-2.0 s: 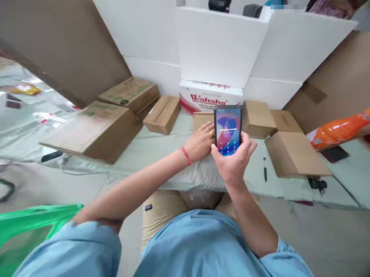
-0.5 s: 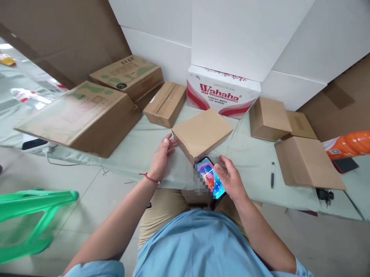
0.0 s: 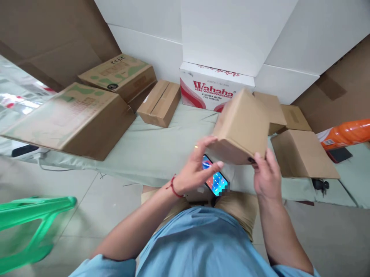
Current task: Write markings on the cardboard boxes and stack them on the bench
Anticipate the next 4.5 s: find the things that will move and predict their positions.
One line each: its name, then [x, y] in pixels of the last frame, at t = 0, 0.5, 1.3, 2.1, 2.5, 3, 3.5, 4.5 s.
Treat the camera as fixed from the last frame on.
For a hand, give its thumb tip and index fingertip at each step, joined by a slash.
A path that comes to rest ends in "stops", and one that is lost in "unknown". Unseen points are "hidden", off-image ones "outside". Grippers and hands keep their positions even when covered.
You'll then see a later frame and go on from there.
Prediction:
pen with black tip: hidden hidden [303, 209] [282, 197] [196, 114] [207, 149] [231, 152] [229, 151]
wide plain cardboard box: [243, 129] [265, 151] [272, 146] stops
narrow taped cardboard box: [160, 103] [160, 103] [160, 103] [160, 103] [160, 103] [162, 125] [174, 145] [169, 148]
left hand: [219, 161]/[217, 140] [250, 180]/[241, 151] [251, 164]/[247, 144] [156, 133]/[148, 128] unknown

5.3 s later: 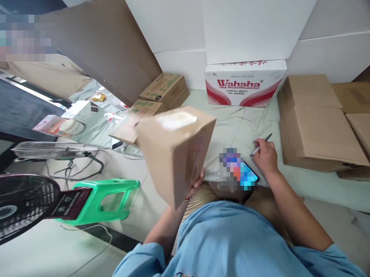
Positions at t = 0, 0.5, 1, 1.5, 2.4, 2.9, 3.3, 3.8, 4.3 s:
pen with black tip: [262, 145] [261, 144] [262, 144] [263, 147] [244, 154] [228, 148] [226, 148] [226, 150] [234, 151]
narrow taped cardboard box: [176, 154] [181, 151] [186, 147] [191, 145] [196, 138] [191, 137] stops
right hand: [259, 151]/[253, 142] [259, 151]/[252, 143] [259, 151]/[253, 143] [254, 145]/[259, 150] [226, 151]/[229, 149] [214, 153]/[215, 155] [214, 156]/[215, 160] [214, 154]/[214, 154] [221, 155]/[221, 158]

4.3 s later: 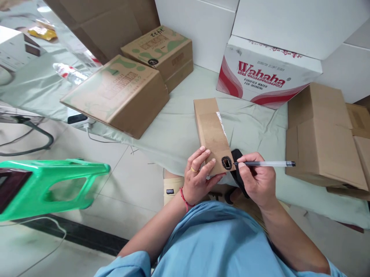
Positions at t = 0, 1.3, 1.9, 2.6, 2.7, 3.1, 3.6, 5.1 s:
black smartphone: [238, 168] [247, 171] [259, 177] [246, 175] [246, 175] [260, 167] [256, 161] [254, 163]
pen with black tip: [265, 164] [282, 162] stops
narrow taped cardboard box: [213, 135] [233, 135] [234, 137] [232, 131] [232, 131] [233, 135] [233, 135] hidden
left hand: [224, 175]/[217, 162] [226, 167]/[223, 158] [227, 167]/[223, 157] [220, 165]/[223, 162] [220, 164]/[223, 161] [205, 168]/[194, 151] [199, 166]/[188, 149] [164, 164]/[161, 157]
right hand: [239, 163]/[237, 165] [241, 180]/[253, 168] [247, 188]/[262, 170] [228, 187]/[254, 164] [229, 187]/[255, 164] [247, 177]/[268, 161] [250, 169]/[264, 158] unknown

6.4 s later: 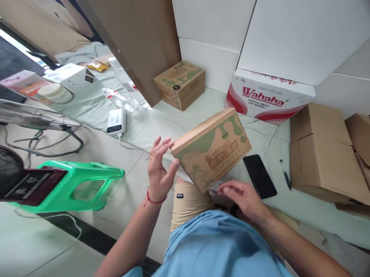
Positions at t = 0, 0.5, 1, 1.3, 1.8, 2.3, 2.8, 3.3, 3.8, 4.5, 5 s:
green-printed coconut cardboard box: [212, 149] [216, 136] [212, 148] [205, 150] [189, 143] [204, 140] [205, 147] [216, 142] [212, 147] [208, 147] [208, 134]
left hand: [178, 161]/[171, 145] [172, 157]/[184, 151] [157, 163]/[167, 147] [171, 165]/[167, 153] [167, 160]/[172, 158] [165, 167]/[170, 166] [183, 171]/[177, 157] [206, 196]/[200, 172] [203, 204]/[200, 184] [175, 178]/[163, 155] [184, 168]/[178, 152]
right hand: [225, 184]/[220, 187] [250, 138]/[242, 137] unknown

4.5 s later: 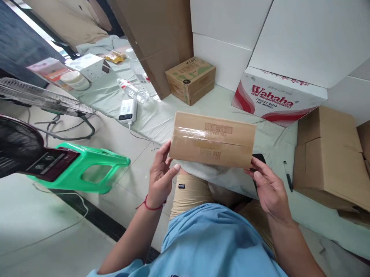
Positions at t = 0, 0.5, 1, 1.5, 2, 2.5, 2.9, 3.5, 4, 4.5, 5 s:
green-printed coconut cardboard box: [213, 140] [214, 129] [222, 127] [224, 130] [218, 133] [224, 134] [226, 144] [215, 155] [233, 135] [232, 149] [243, 150]
left hand: [179, 164]/[171, 142] [188, 158]/[184, 144] [191, 173]/[187, 151] [210, 190]/[209, 161] [189, 160]/[183, 142] [188, 159]/[186, 143] [181, 167]/[179, 146] [182, 145]/[177, 141] [194, 143]/[195, 149] [196, 165]/[194, 155] [240, 186]/[258, 172]
right hand: [255, 172]/[250, 157] [234, 159]/[240, 145] [250, 154]/[255, 141] [262, 157]/[261, 149] [242, 163]/[245, 151] [253, 161]/[255, 149] [267, 167]/[270, 151] [257, 165]/[261, 154] [258, 177]/[264, 153] [272, 182]/[285, 158] [291, 176]/[294, 181]

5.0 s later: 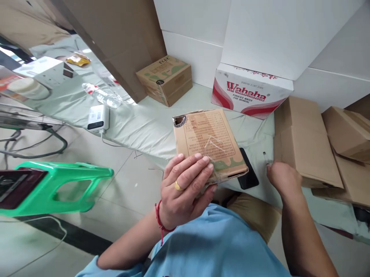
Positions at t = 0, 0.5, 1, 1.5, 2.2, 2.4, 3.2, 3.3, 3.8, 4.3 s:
pen with black tip: [267, 160] [264, 159] [297, 127] [194, 91] [197, 114] [196, 115] [205, 106] [207, 108] [197, 110] hidden
left hand: [212, 185]/[220, 169] [211, 186]/[213, 171] [208, 187]/[211, 172] stops
right hand: [269, 166]/[274, 170] [262, 164]/[267, 165] [289, 116]/[304, 126] [180, 88]/[189, 91] [172, 120]/[174, 123] [172, 121]/[173, 124] [184, 112]/[187, 116] [185, 115]/[188, 119] [172, 115]/[176, 119] unknown

